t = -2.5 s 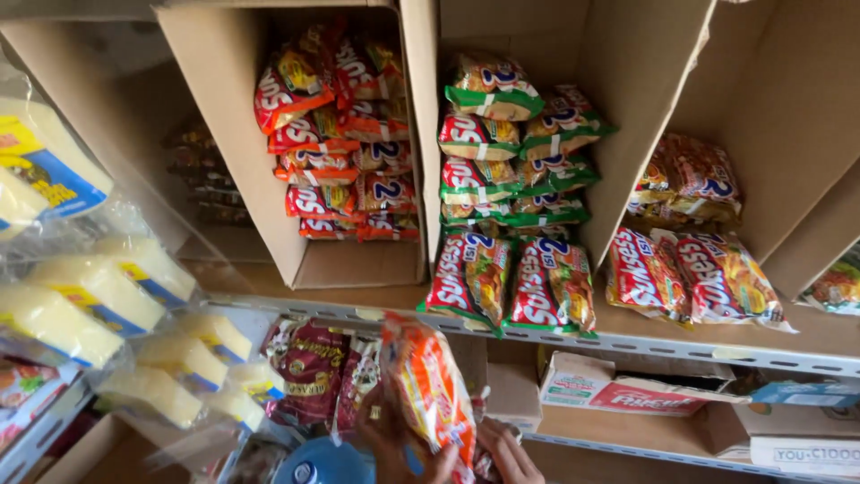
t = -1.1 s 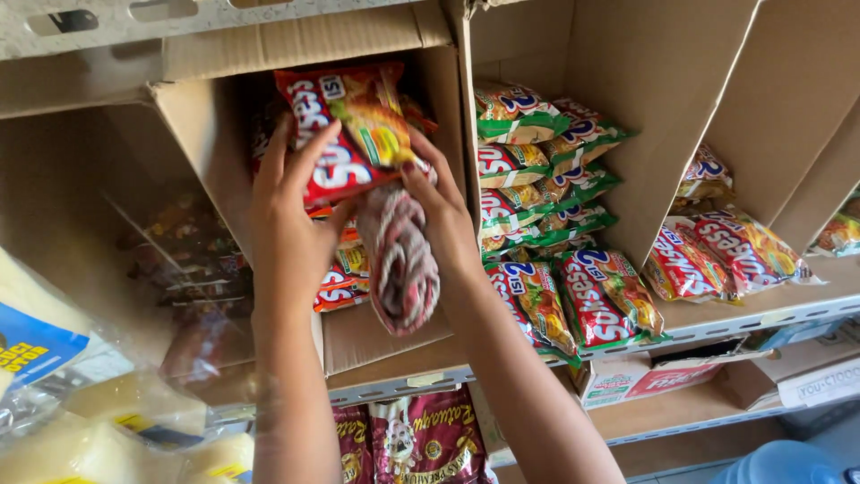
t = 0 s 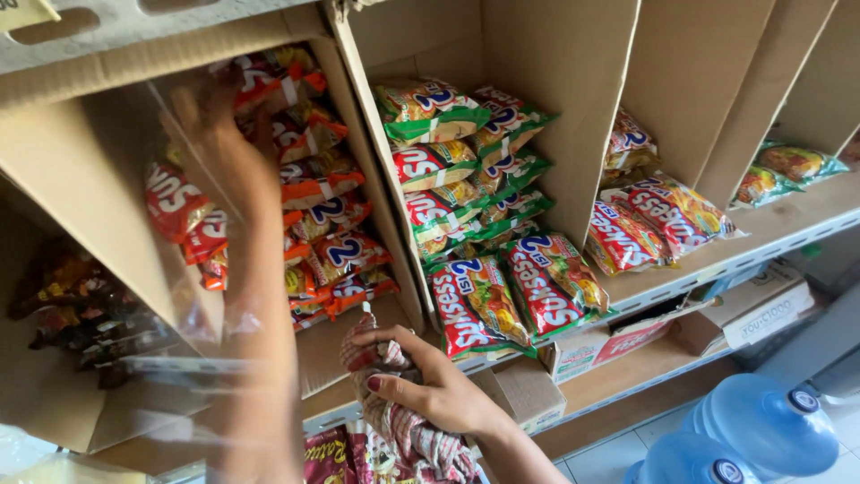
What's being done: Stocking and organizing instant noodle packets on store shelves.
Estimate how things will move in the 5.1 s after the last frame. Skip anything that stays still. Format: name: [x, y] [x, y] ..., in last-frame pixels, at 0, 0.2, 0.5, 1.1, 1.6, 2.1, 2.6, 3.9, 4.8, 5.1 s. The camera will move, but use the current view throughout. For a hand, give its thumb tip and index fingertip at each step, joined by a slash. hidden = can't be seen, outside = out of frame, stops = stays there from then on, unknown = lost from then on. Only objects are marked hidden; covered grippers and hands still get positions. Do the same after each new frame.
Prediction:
red and white striped cloth: [407, 410] [428, 427] [460, 471] outside outside outside outside outside outside outside
left hand: [218, 116]/[218, 82] [257, 131]/[225, 89] [302, 176]/[258, 103] outside outside outside outside outside outside outside
right hand: [375, 385]/[357, 342] [401, 396]/[385, 354] [439, 445]/[419, 390] outside/[506, 469] outside outside outside outside outside outside

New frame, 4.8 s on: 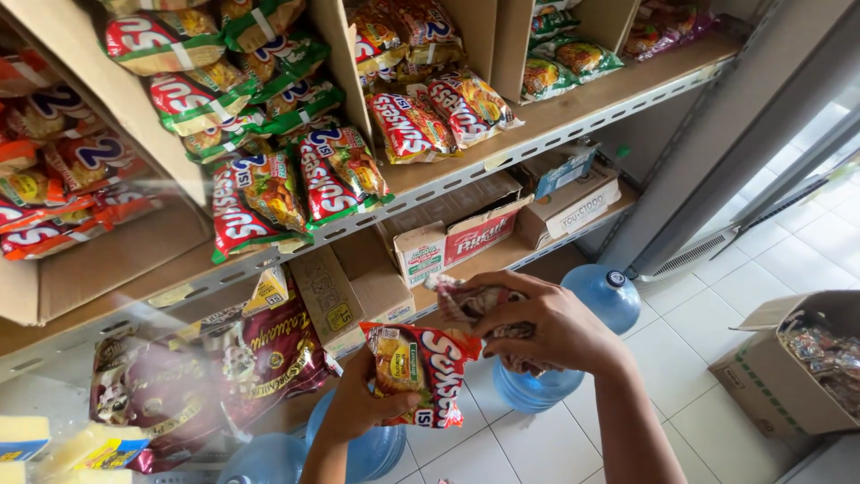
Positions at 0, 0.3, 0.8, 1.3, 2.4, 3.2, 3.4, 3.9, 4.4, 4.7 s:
red and white striped cloth: [494, 320] [495, 309] [544, 307] [509, 373] [491, 302] [539, 364] [536, 362] [556, 320] [505, 350] [489, 352]
red-orange Sukses noodle packet: [418, 374] [434, 369] [459, 353] [412, 314] [463, 374] [441, 359] [441, 359] [429, 336] [448, 358] [452, 348]
left hand: [415, 397]/[405, 348] [425, 392]/[418, 339] [447, 383]/[437, 340] [394, 330]/[388, 304] [409, 430]/[400, 330] [398, 368]/[412, 354] [402, 369]/[414, 352] [401, 348]/[398, 329] [438, 369]/[429, 344] [438, 366]/[426, 339]
right hand: [494, 351]/[482, 331] [515, 346]/[497, 331] [527, 311]/[520, 300] [488, 363]/[487, 346] [494, 323]/[489, 312] [509, 372]/[511, 352] [504, 358]/[505, 336] [532, 334]/[538, 296] [504, 358]/[510, 323] [489, 377]/[498, 341]

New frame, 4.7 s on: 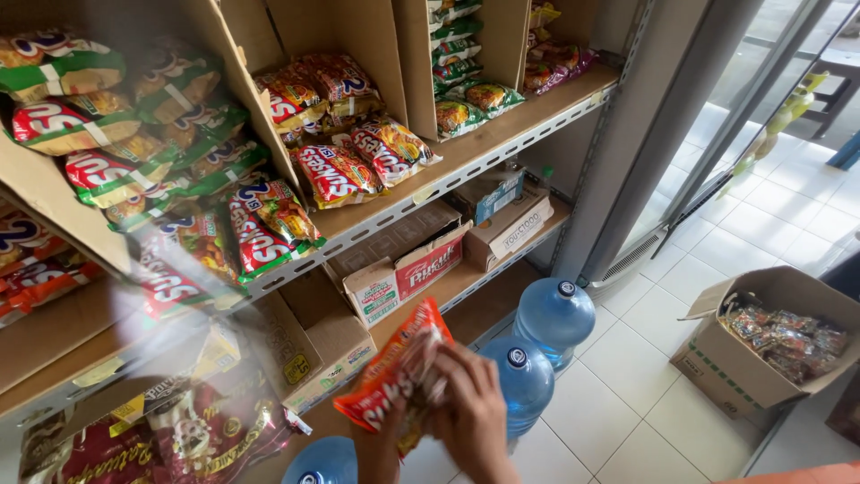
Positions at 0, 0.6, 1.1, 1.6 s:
red and white striped cloth: [430, 374] [431, 353] [418, 367] [392, 375]
red-orange Sukses noodle packet: [396, 376] [402, 392] [398, 386] [413, 353]
right hand: [433, 399]/[436, 362] [419, 382]/[423, 343] [413, 398]/[421, 351] [408, 411]/[406, 375]

